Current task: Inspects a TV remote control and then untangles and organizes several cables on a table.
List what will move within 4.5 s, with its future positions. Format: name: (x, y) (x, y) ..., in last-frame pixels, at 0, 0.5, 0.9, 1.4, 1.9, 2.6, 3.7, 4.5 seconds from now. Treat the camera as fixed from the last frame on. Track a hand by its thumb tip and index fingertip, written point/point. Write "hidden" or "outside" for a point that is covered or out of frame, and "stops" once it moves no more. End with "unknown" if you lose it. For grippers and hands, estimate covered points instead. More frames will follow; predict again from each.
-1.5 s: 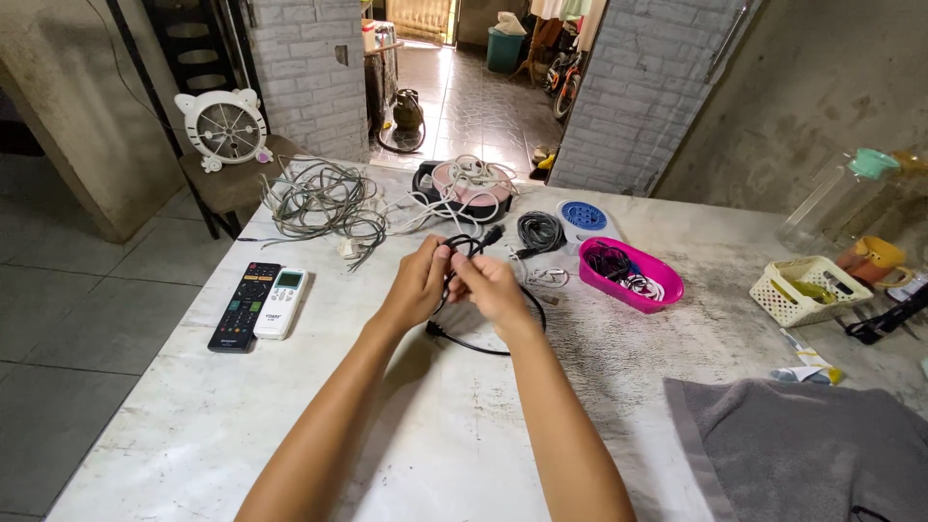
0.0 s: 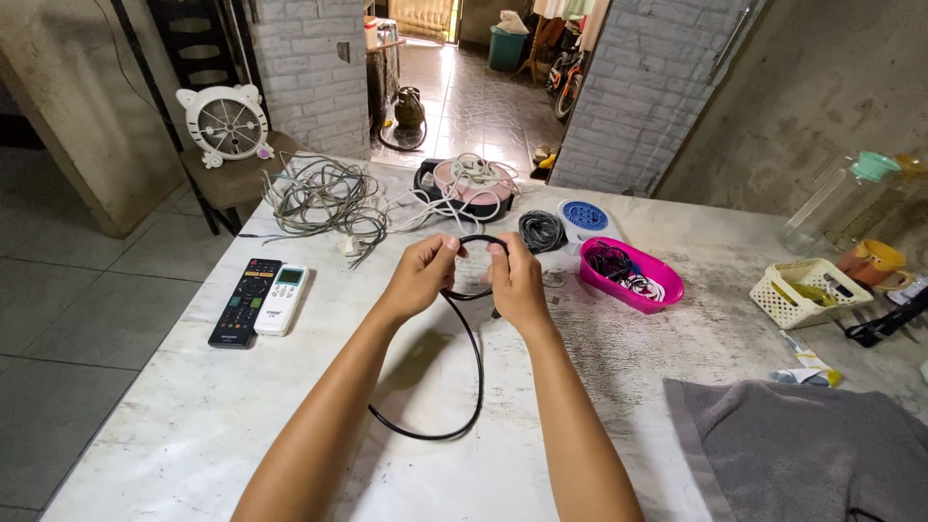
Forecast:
thick black cable: (471, 290) (465, 283) (466, 294) (496, 262) (504, 262) (484, 277) (426, 265) (446, 260)
left hand: (455, 241)/(463, 260) (445, 236)/(452, 255) (459, 243)/(470, 242) (446, 315)/(416, 329) (498, 365)/(528, 339) (446, 248)/(454, 237) (396, 227)/(404, 247) (406, 233)/(416, 249)
right hand: (492, 245)/(492, 242) (490, 249)/(491, 244) (495, 243)/(494, 245) (544, 228)/(539, 230) (550, 227)/(541, 231) (520, 237)/(506, 247) (475, 377)/(448, 337) (474, 268)/(466, 283)

